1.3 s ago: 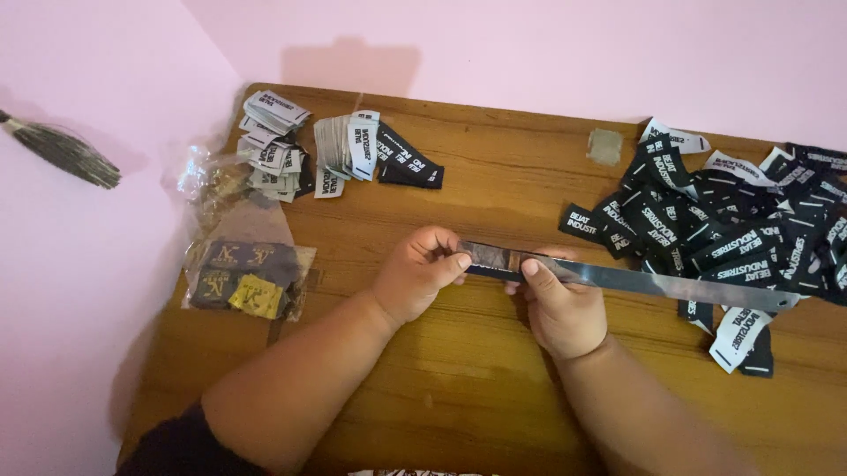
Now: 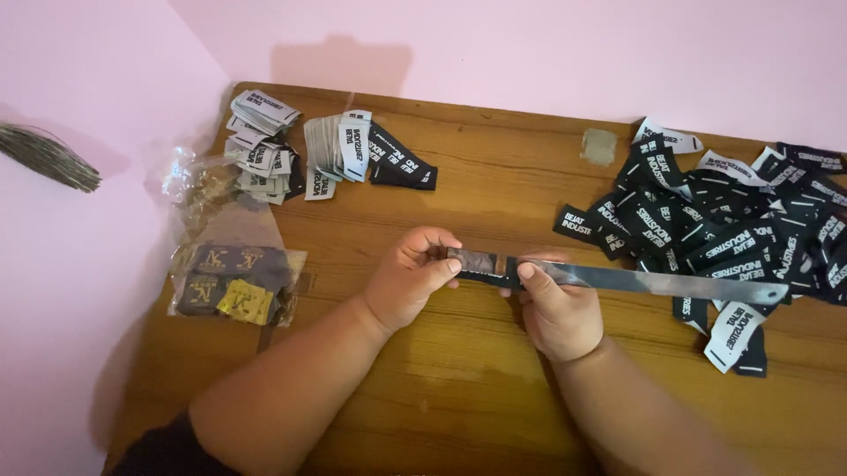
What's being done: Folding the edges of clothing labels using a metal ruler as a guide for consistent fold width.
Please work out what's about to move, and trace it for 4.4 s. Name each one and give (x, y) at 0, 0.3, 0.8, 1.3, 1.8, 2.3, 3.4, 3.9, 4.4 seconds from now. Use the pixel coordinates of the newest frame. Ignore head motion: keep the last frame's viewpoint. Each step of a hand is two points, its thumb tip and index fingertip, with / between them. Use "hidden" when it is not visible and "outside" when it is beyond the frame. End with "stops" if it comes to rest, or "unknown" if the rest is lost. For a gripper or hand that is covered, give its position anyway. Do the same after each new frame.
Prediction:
metal ruler: (618, 279) (608, 276) (614, 271) (616, 270) (613, 271) (615, 271) (595, 268) (573, 284) (573, 286)
black clothing label: (484, 270) (480, 269) (488, 268) (493, 265) (493, 265) (491, 264) (478, 291) (470, 272) (384, 158)
left hand: (459, 264)/(458, 245) (457, 264)/(457, 243) (460, 263)/(460, 242) (462, 260)/(455, 250) (463, 258)/(455, 248) (459, 255)/(451, 247) (465, 286)/(462, 271) (463, 256)/(460, 258) (407, 219)/(403, 175)
right hand: (518, 271)/(519, 265) (511, 272)/(508, 254) (521, 267)/(518, 249) (529, 264)/(527, 248) (529, 266)/(527, 249) (528, 265)/(526, 248) (551, 263)/(522, 261) (491, 275)/(493, 288) (500, 281)/(495, 256)

